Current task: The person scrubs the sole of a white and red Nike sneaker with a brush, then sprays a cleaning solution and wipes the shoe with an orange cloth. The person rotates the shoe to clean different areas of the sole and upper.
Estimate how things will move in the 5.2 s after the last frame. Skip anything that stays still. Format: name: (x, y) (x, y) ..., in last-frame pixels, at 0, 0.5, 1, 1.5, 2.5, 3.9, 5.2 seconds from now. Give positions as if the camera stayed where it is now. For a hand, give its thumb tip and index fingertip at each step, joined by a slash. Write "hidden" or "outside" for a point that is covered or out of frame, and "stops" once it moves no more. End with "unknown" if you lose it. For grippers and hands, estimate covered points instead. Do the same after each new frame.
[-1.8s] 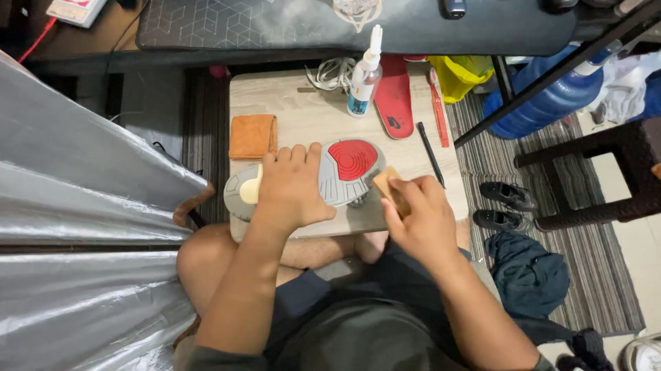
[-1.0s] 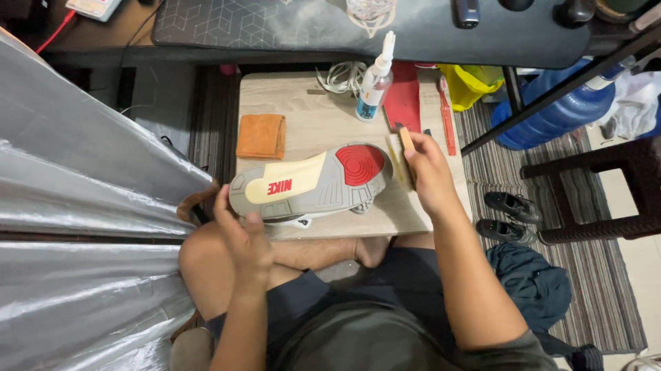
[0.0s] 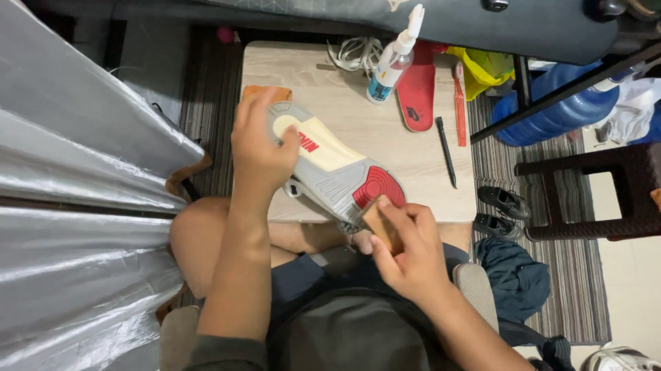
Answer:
wooden shoe brush: (381, 224) (352, 216) (341, 201) (378, 230) (374, 230) (378, 237) (378, 235)
left hand: (294, 131)/(278, 88) (333, 117)/(310, 106) (333, 117)/(309, 111) (323, 106)/(308, 111) (327, 111)/(306, 110) stops
right hand: (368, 240)/(378, 203) (344, 231)/(345, 204) (334, 216)/(334, 189) (368, 246)/(371, 213) (366, 245)/(369, 217) (370, 249)/(376, 224) (368, 249)/(376, 221)

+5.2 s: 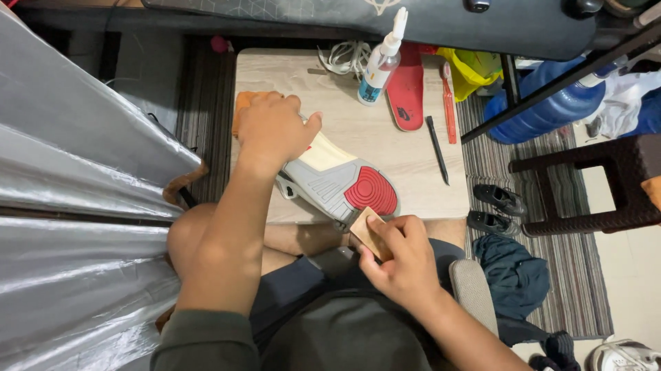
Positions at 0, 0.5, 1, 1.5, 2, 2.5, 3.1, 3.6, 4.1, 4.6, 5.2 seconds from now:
wooden shoe brush: (370, 232) (334, 202) (357, 226) (361, 229) (333, 208) (380, 242) (333, 202) (366, 225) (342, 211) (320, 192) (359, 220)
right hand: (361, 246)/(367, 218) (323, 212)/(328, 191) (349, 239)/(351, 217) (350, 242)/(356, 219) (324, 222)/(327, 201) (372, 255)/(378, 231) (327, 216)/(329, 196) (361, 237)/(361, 219) (337, 223)/(334, 208) (316, 205)/(314, 194) (354, 232)/(350, 216)

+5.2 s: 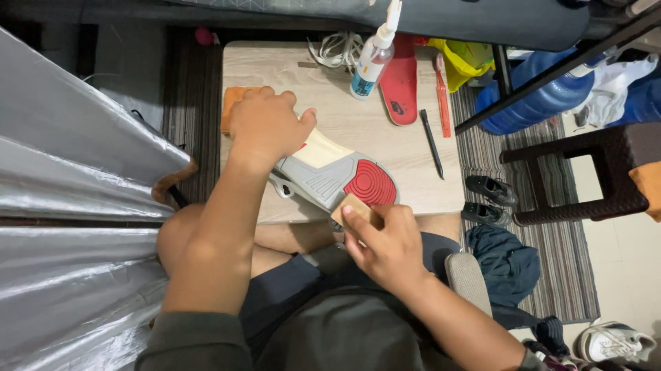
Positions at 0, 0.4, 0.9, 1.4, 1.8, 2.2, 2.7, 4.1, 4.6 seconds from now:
wooden shoe brush: (353, 215) (321, 175) (351, 211) (345, 207) (310, 188) (354, 215) (337, 209) (353, 211) (331, 187)
right hand: (349, 227)/(344, 212) (316, 192)/(312, 174) (347, 229)/(343, 211) (339, 224)/(336, 206) (307, 201)/(300, 188) (350, 228)/(346, 213) (335, 224)/(329, 208) (345, 229)/(344, 208) (323, 204)/(322, 182)

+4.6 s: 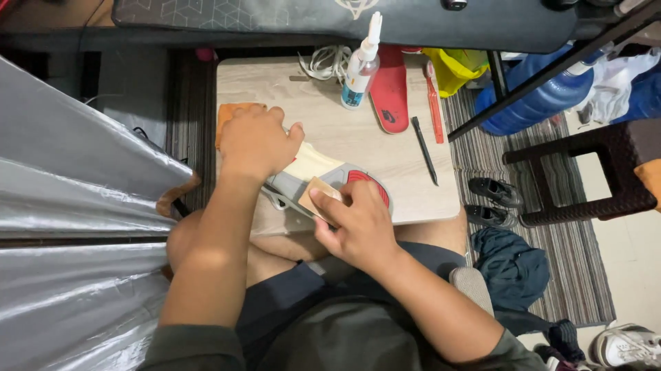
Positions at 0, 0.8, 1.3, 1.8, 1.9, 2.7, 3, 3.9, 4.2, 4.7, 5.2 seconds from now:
wooden shoe brush: (321, 200) (324, 206) (317, 202) (362, 235) (346, 229) (353, 231) (374, 239) (341, 234) (375, 241) (333, 204) (361, 239)
right hand: (314, 216)/(312, 195) (317, 224)/(316, 202) (312, 220)/(309, 197) (353, 249)/(353, 227) (338, 243)/(338, 223) (347, 246)/(344, 226) (367, 256)/(365, 231) (337, 249)/(332, 227) (368, 256)/(367, 233) (324, 218)/(324, 195) (354, 254)/(353, 232)

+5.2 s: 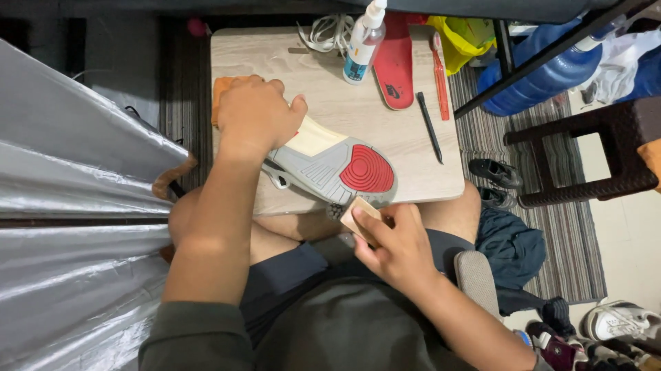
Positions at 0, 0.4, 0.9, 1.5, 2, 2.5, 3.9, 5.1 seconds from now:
Nike sneaker with grey, cream and red sole: (317, 151) (317, 152) (316, 151) (316, 152) (317, 151) (318, 150) (301, 161) (304, 157)
wooden shoe brush: (362, 220) (368, 222) (333, 179) (373, 224) (335, 185) (347, 211) (340, 196) (360, 188)
left hand: (296, 97)/(273, 98) (295, 97)/(272, 98) (294, 98)/(272, 99) (295, 98)/(272, 99) (295, 98)/(272, 97) (296, 97)/(272, 97) (202, 135)/(242, 116) (205, 137)/(242, 106)
right hand: (355, 235)/(354, 213) (358, 236)/(361, 213) (327, 195)/(325, 169) (364, 239)/(365, 215) (326, 200)/(328, 176) (338, 228)/(339, 205) (331, 212)/(331, 187) (351, 205)/(351, 178)

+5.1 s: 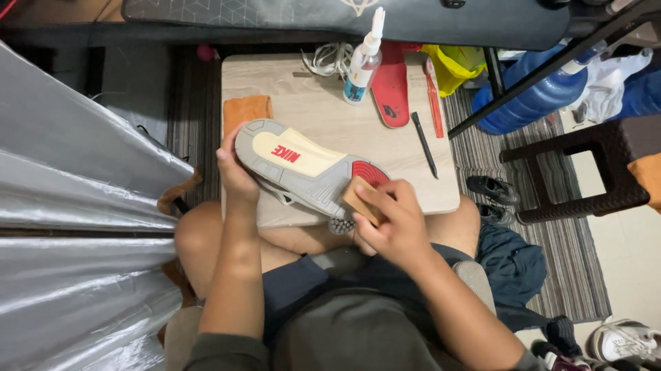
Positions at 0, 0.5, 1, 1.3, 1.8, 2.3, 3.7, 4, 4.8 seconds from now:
wooden shoe brush: (364, 199) (356, 222) (352, 212) (378, 228) (341, 201) (383, 219) (378, 216) (375, 218) (370, 210)
left hand: (218, 151)/(252, 122) (330, 166)/(323, 145) (328, 165)/(323, 145) (331, 168)/(325, 146) (329, 165)/(324, 146) (339, 167)/(325, 145) (319, 212)/(330, 143) stops
right hand: (355, 215)/(355, 189) (346, 237)/(346, 217) (346, 228)/(345, 208) (367, 241)/(367, 218) (332, 215)/(332, 193) (372, 232)/(374, 210) (368, 228)/(371, 208) (363, 230)/(368, 209) (357, 224)/(361, 203)

